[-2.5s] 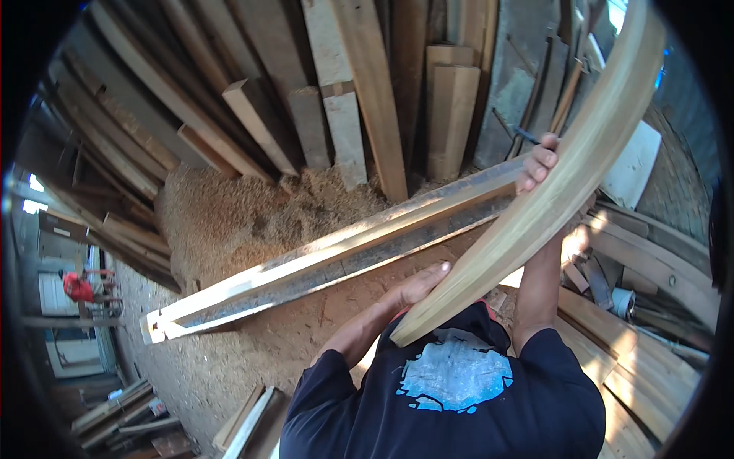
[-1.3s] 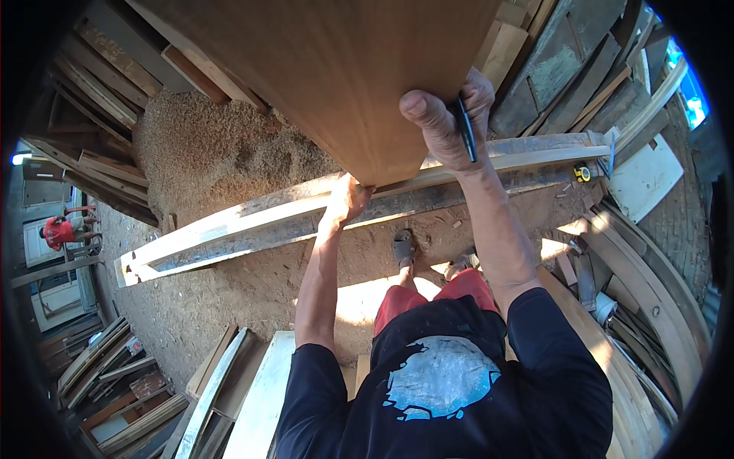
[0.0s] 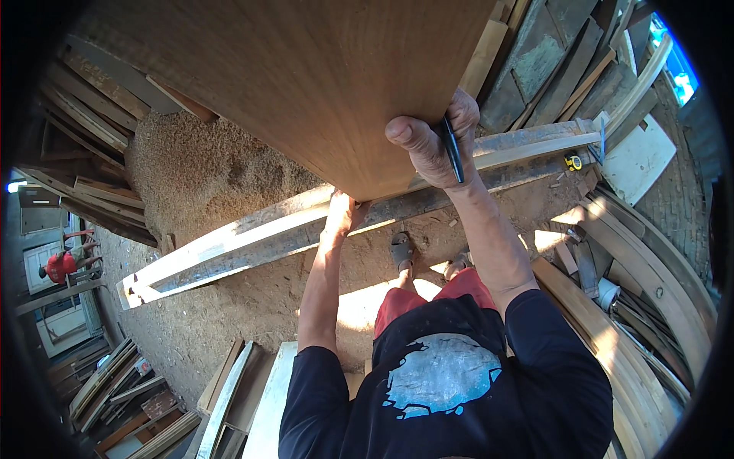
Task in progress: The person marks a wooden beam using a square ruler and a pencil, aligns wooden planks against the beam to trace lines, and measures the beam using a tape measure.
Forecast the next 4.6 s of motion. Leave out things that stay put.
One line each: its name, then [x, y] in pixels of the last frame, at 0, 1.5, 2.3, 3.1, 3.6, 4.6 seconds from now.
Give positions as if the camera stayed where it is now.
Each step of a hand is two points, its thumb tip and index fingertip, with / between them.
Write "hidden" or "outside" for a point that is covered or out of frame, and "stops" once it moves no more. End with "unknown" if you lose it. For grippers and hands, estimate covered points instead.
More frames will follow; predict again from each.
wide wooden plank: [344, 75] [377, 79] [443, 72] [498, 96] [489, 88] [445, 71]
black pen: [452, 149] [450, 152] [472, 152] [549, 153] [543, 152] [502, 145]
left hand: [370, 203]/[366, 187] [361, 212]/[349, 185] [374, 205]/[364, 189] [366, 195]/[356, 206] [365, 210]/[359, 218] [408, 233]/[399, 232]
right hand: [380, 143]/[389, 77] [385, 147]/[392, 93] [411, 135]/[440, 103] [542, 120]/[530, 80] [521, 114]/[521, 77] [459, 109]/[469, 100]

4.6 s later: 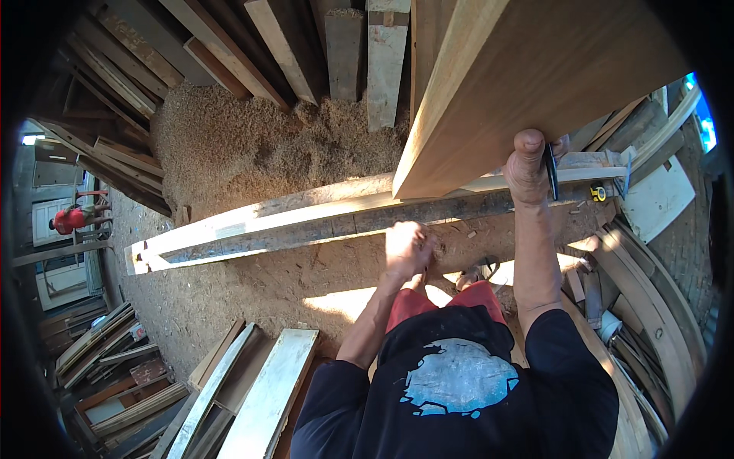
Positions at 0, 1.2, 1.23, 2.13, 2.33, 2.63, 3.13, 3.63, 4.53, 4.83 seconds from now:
wide wooden plank: [510, 92] [342, 88] [338, 89] [335, 93] [359, 83] [364, 89] [354, 86] [403, 82] [465, 106] [476, 104]
black pen: [552, 172] [494, 176] [494, 175] [481, 177] [455, 195] [443, 205] [437, 207] [584, 141] [592, 163] [592, 167]
left hand: [434, 240]/[425, 238] [393, 204]/[391, 192] [392, 204]/[391, 192] [393, 206]/[391, 192] [397, 204]/[395, 192] [396, 206]/[394, 193] [395, 207]/[394, 191] [396, 206]/[395, 192] [372, 216]/[349, 182] [398, 211]/[387, 184]
right hand: [521, 132]/[525, 123] [429, 160]/[441, 104] [428, 167]/[442, 104] [430, 181]/[430, 129] [432, 198]/[427, 167] [436, 204]/[427, 184] [432, 203]/[424, 183] [544, 145]/[530, 47] [575, 96]/[562, 111] [579, 102]/[567, 104]

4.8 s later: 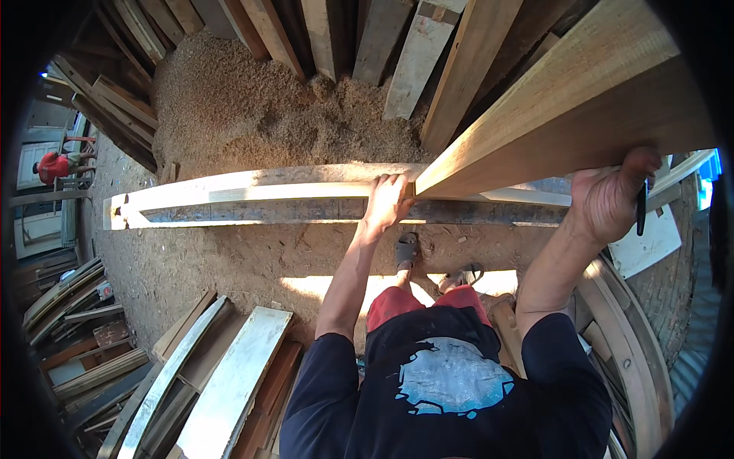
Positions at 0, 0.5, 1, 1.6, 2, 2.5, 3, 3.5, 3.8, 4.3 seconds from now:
wide wooden plank: [562, 126] [455, 75] [339, 9] [393, 29] [543, 97] [546, 283] [500, 293] [538, 314] [557, 326] [562, 357]
black pen: [641, 207] [621, 191] [618, 166] [631, 177] [655, 232] [572, 296] [536, 315] [518, 323] [536, 346] [558, 377]
left hand: [412, 204]/[407, 174] [409, 198]/[412, 185] [395, 198]/[397, 188] [401, 195]/[402, 183] [417, 205]/[420, 186] [447, 257]/[454, 242] [529, 281]/[525, 272] [533, 316]/[539, 307] [550, 326]/[552, 313] [520, 296]/[516, 284]
right hand: [647, 157]/[631, 152] [604, 140]/[613, 107] [608, 156]/[621, 94] [616, 168]/[617, 95] [663, 211]/[648, 158] [585, 303]/[576, 292] [502, 304]/[495, 300] [524, 317]/[519, 319] [539, 335]/[546, 337] [561, 371]/[562, 378]

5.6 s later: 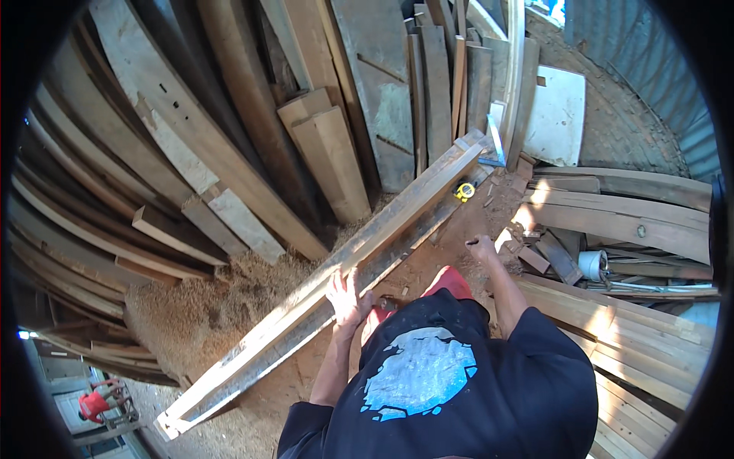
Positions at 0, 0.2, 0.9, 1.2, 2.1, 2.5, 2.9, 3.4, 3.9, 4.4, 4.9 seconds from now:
black pen: [473, 242] [479, 214] hidden hidden hidden hidden hidden hidden hidden [399, 222] [398, 217]
metal square ruler: [495, 143] [495, 143] [494, 139] [501, 140] [480, 147] [476, 159] [487, 152] [481, 155] [432, 178] [367, 210] [374, 196]
yellow tape measure: [464, 192] [464, 192] [464, 192] [464, 192] [464, 192] [464, 192] [472, 187] [481, 154] [469, 133] [485, 144] [485, 144]
left hand: [370, 294]/[354, 270] [359, 274]/[342, 250] [373, 267]/[363, 259] [377, 255]/[370, 249] [373, 259]/[367, 252] [376, 262]/[366, 254] [375, 264]/[366, 255] [368, 266]/[363, 259] [377, 258]/[369, 249] [353, 274]/[347, 263] [280, 342]/[273, 337]
right hand: [464, 244]/[472, 241] [472, 212]/[483, 209] [494, 167]/[498, 179] [501, 170]/[504, 178] [473, 180]/[483, 174] [452, 205]/[469, 196] [471, 193]/[482, 187] [485, 156]/[492, 158] [464, 132]/[471, 134] [388, 221]/[396, 213] [390, 216]/[397, 206]

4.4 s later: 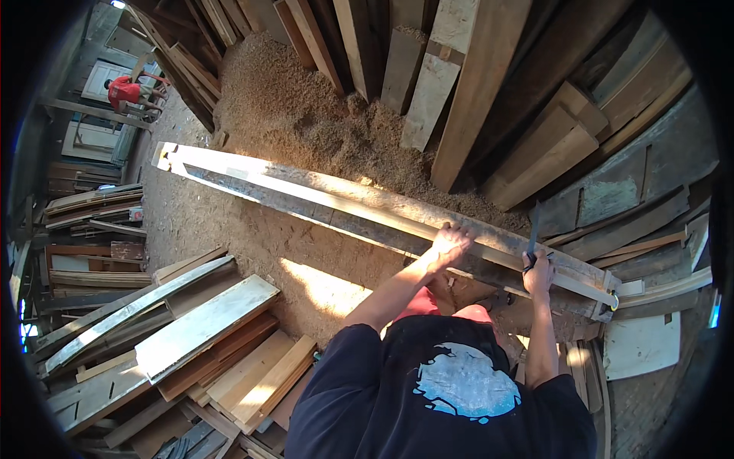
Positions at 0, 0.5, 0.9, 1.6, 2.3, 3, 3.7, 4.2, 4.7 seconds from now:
black pen: [529, 265] [532, 260] [538, 260] [565, 334] hidden hidden hidden hidden [455, 246]
metal square ruler: [533, 235] [549, 236] [532, 224] [601, 328] [613, 304] [615, 280] stops
yellow tape measure: [614, 302] [614, 302] [614, 302] [614, 302] [614, 302] [614, 302] [628, 310] [524, 260] [431, 261]
left hand: [460, 246]/[467, 235] [345, 212]/[346, 201] [343, 208]/[344, 196] [390, 226]/[399, 207] [455, 254]/[461, 240] [452, 254]/[458, 239] [463, 254]/[465, 247] [488, 264]/[487, 244] [428, 266]/[433, 257]
right hand: [526, 255]/[535, 257] [531, 253]/[541, 254] [536, 245]/[538, 248] [576, 320]/[578, 322] [574, 321]/[577, 317] [594, 313]/[601, 306] [632, 317]/[628, 307] [518, 266]/[518, 255] [431, 270]/[438, 256]

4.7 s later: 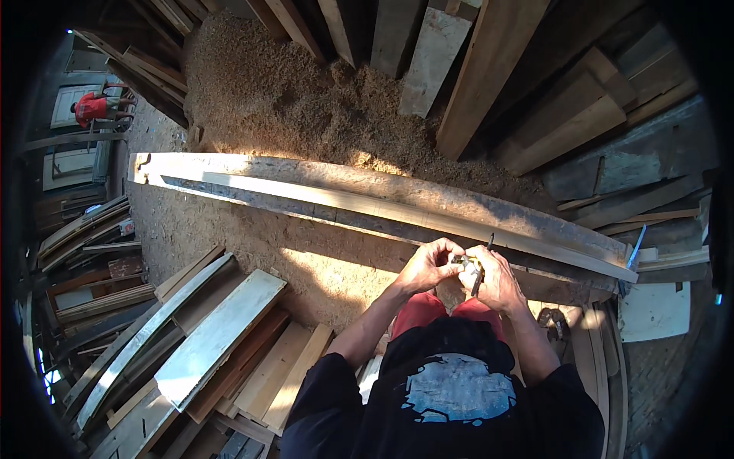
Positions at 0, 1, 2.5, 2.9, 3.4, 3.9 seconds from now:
black pen: [490, 243] [542, 242] [541, 242] [538, 243] stops
yellow tape measure: [468, 269] [521, 238] stops
left hand: [459, 265]/[463, 253] [359, 200]/[359, 195] stops
right hand: [464, 273]/[471, 256] [529, 239]/[539, 233] stops

